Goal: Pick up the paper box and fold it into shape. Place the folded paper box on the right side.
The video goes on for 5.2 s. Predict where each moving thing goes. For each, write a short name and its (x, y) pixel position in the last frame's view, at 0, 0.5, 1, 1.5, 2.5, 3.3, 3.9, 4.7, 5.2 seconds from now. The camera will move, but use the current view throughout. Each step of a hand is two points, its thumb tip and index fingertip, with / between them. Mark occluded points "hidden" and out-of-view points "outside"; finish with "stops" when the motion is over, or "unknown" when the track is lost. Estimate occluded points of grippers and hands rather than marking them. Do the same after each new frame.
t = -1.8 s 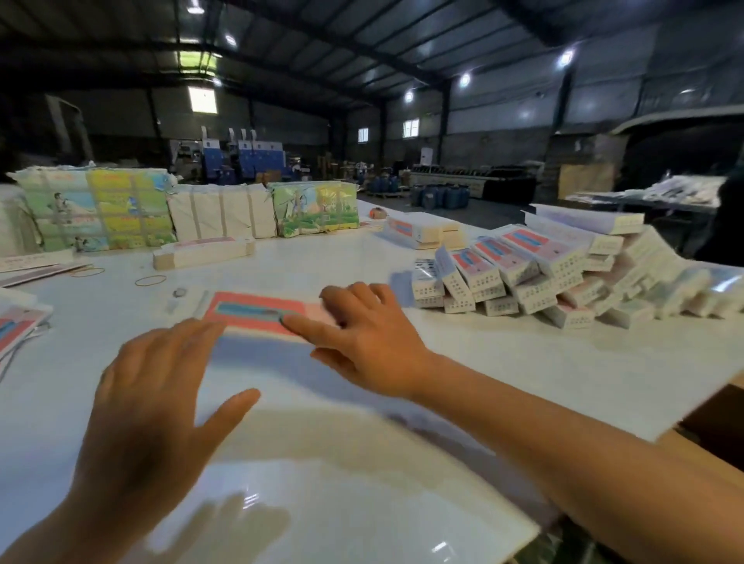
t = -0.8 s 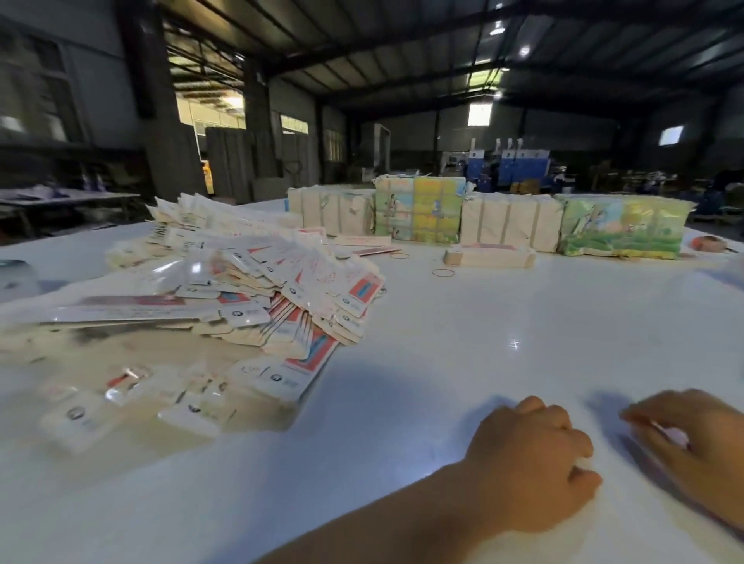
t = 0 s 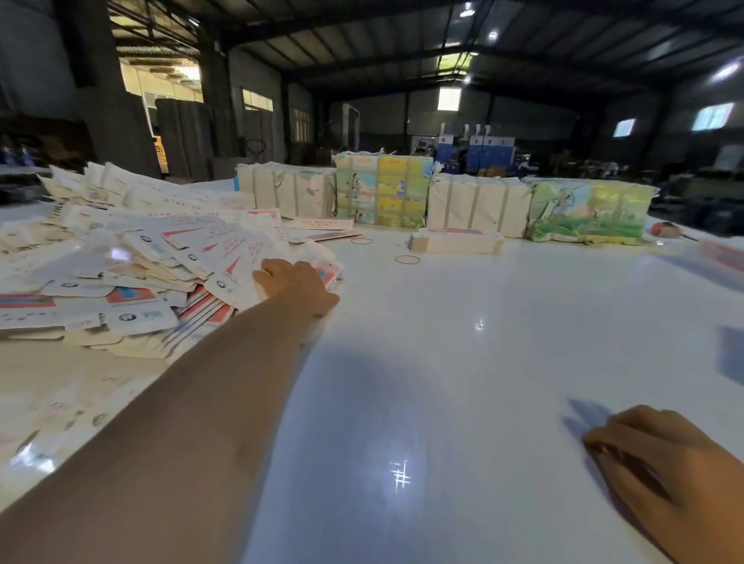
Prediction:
pink and white paper box: (319, 270) (306, 256) (347, 223) (528, 466) (525, 455) (548, 475) (553, 461) (569, 483) (586, 496)
left hand: (333, 295)/(296, 268) (310, 277)/(276, 251) (362, 259)/(323, 214) (476, 496)/(487, 374) (575, 489)/(514, 388) (595, 489)/(517, 408) (600, 467)/(518, 406) (614, 490)/(537, 401) (584, 512)/(507, 442)
right hand: (602, 430)/(580, 441) (603, 466)/(594, 462) (597, 445)/(598, 466) (634, 456)/(615, 453) (646, 432)/(632, 422) (639, 426)/(622, 416) (663, 390)/(707, 345) (657, 421)/(624, 424) (629, 447)/(605, 421)

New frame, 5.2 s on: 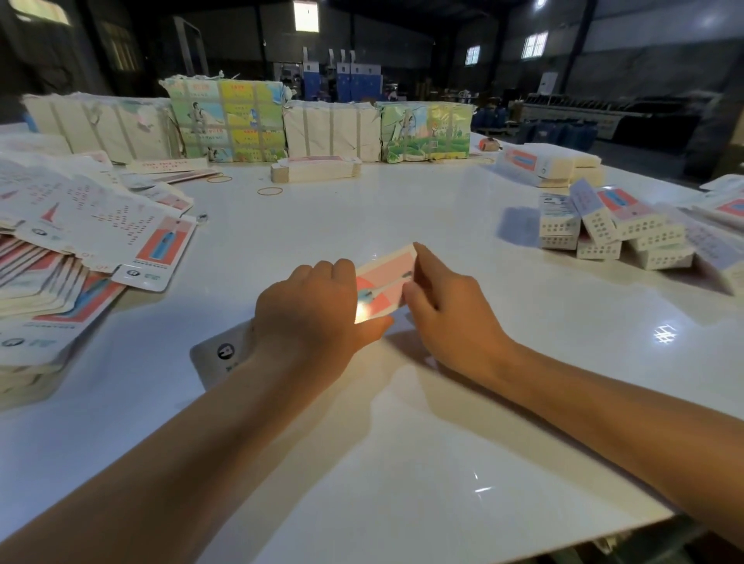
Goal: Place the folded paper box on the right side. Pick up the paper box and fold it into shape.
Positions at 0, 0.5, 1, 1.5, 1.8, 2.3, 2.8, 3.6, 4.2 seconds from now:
pink and white paper box: (358, 297) (396, 276) (731, 224) hidden hidden hidden hidden (743, 230) (743, 230)
pink and white paper box: (151, 244) (151, 244) (151, 244) (151, 244) (151, 244) (136, 214) (168, 211) (392, 288) (358, 293)
left hand: (383, 324)/(333, 296) (387, 310)/(357, 246) (395, 324)/(383, 316) (383, 326)/(380, 311) (383, 329)/(383, 315) (185, 249)/(160, 240) (159, 216)/(164, 213) (340, 315)/(380, 287) (396, 316)/(351, 269)
right hand: (407, 277)/(395, 266) (408, 298)/(393, 243) outside (472, 232)/(458, 228) (415, 308)/(406, 310) (420, 317)/(410, 311) (413, 306)/(408, 312) (461, 250)/(436, 264) (429, 264)/(410, 274)

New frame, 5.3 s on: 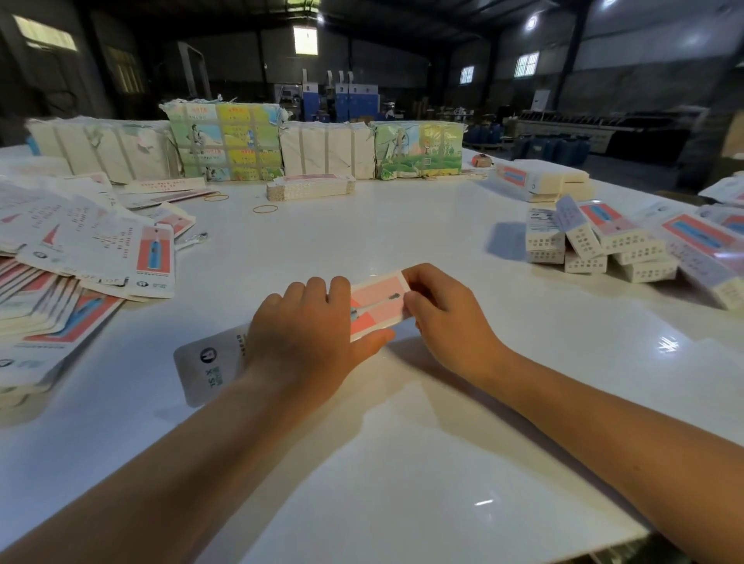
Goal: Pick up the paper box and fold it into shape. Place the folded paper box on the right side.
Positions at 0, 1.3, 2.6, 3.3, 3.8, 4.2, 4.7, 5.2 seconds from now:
pink and white paper box: (351, 313) (349, 308) (339, 310) (348, 321) (633, 107) (743, 210) hidden hidden
left hand: (389, 323)/(329, 306) (394, 312)/(329, 304) (387, 317)/(328, 306) (385, 328)/(331, 304) (401, 353)/(393, 347) (397, 350)/(391, 348) (395, 351)/(389, 339) (289, 256)/(288, 260)
right hand: (412, 293)/(392, 290) (414, 275)/(385, 283) (405, 287)/(379, 293) (388, 330)/(366, 274) (626, 160)/(626, 143) outside (400, 310)/(396, 313) (401, 319)/(384, 323)

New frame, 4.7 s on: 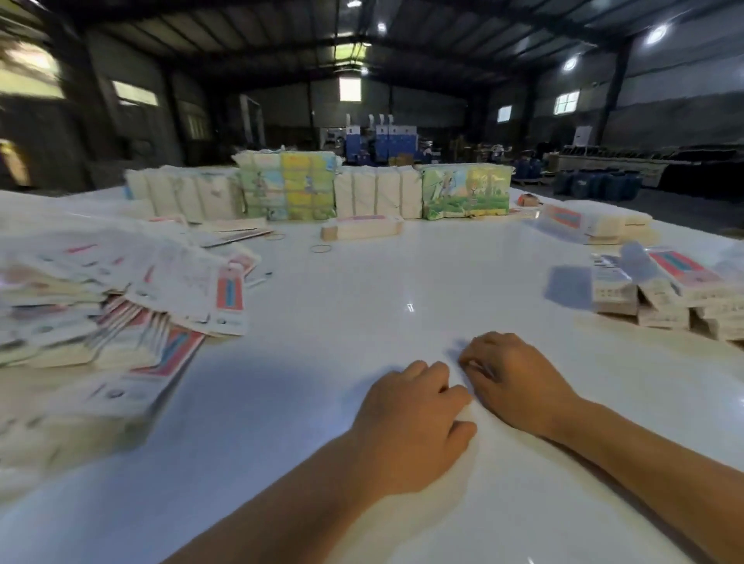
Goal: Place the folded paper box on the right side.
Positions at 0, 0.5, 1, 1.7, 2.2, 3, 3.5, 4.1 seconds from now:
pink and white paper box: (216, 292) (216, 292) (222, 284) (443, 293) (450, 341) (414, 340) (432, 357) (438, 364)
left hand: (471, 408)/(461, 393) (360, 303)/(357, 305) (238, 294)/(228, 291) (404, 310)/(419, 290) (391, 371)/(411, 340) (461, 351)/(395, 335) (472, 381)/(412, 350) (476, 390)/(416, 356)
right hand: (469, 362)/(462, 363) (468, 370)/(451, 373) unknown

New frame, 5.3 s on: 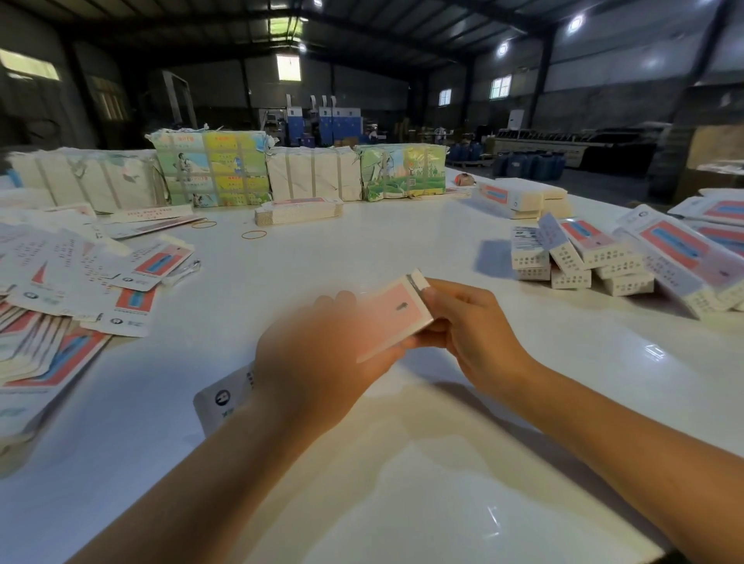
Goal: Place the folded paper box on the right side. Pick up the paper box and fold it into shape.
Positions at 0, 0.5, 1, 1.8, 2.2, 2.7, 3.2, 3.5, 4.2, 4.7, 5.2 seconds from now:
pink and white paper box: (349, 335) (356, 336) (333, 328) (635, 147) (740, 211) (686, 216) stops
pink and white paper box: (149, 262) (149, 262) (149, 262) (149, 262) (149, 262) (149, 262) (149, 262) (160, 253) (186, 202) (370, 331) (328, 317)
left hand: (408, 337)/(342, 326) (403, 337)/(344, 329) (380, 331)/(333, 310) (381, 363)/(362, 344) (387, 360)/(370, 346) (380, 367)/(373, 353) (225, 265)/(222, 269) (160, 285)/(147, 260) (170, 223)/(174, 222) (334, 348)/(347, 325) (367, 337)/(315, 316)
right hand: (423, 293)/(390, 296) (413, 303)/(396, 314) (383, 324)/(372, 288) (642, 182)/(647, 159) outside (396, 332)/(395, 337) (403, 341)/(403, 351) (404, 339)/(398, 336) (406, 350)/(399, 341) (434, 289)/(418, 298) (448, 273)/(431, 278)

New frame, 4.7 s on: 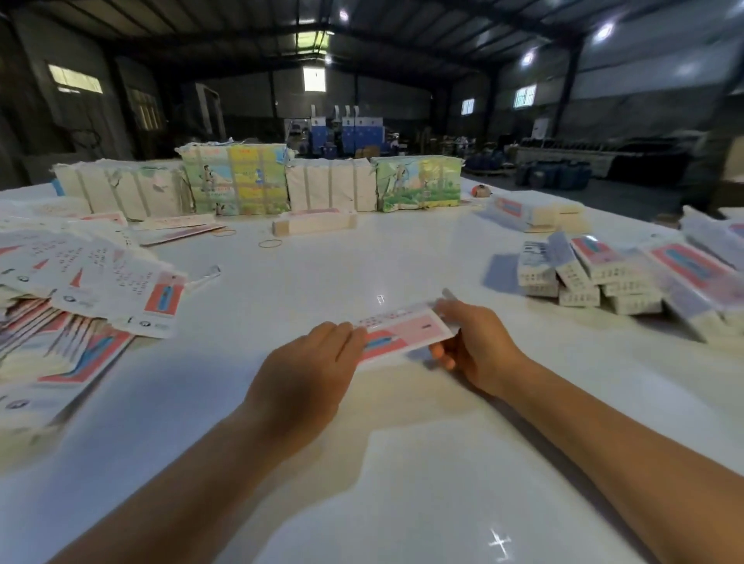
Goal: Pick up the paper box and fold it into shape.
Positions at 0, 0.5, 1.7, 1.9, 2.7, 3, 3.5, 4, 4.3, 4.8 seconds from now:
pink and white paper box: (370, 341) (329, 327) (349, 355) (347, 344) (346, 343) (344, 344) (341, 345) (338, 339) (346, 341) (341, 346)
left hand: (334, 356)/(348, 335) (365, 347)/(318, 325) (379, 373)/(334, 346) (379, 361)/(332, 342) (382, 355)/(333, 337) (383, 358)/(335, 335) (380, 359)/(327, 339) (377, 349)/(323, 335) (378, 355)/(328, 336) (385, 363)/(332, 331)
right hand: (436, 302)/(421, 310) (448, 287)/(432, 291) (415, 333)/(415, 336) (411, 313)/(423, 279) (432, 296)/(398, 301) (431, 309)/(401, 311) (401, 319)/(389, 282) (403, 306)/(386, 301) (419, 302)/(402, 298) (426, 312)/(405, 292)

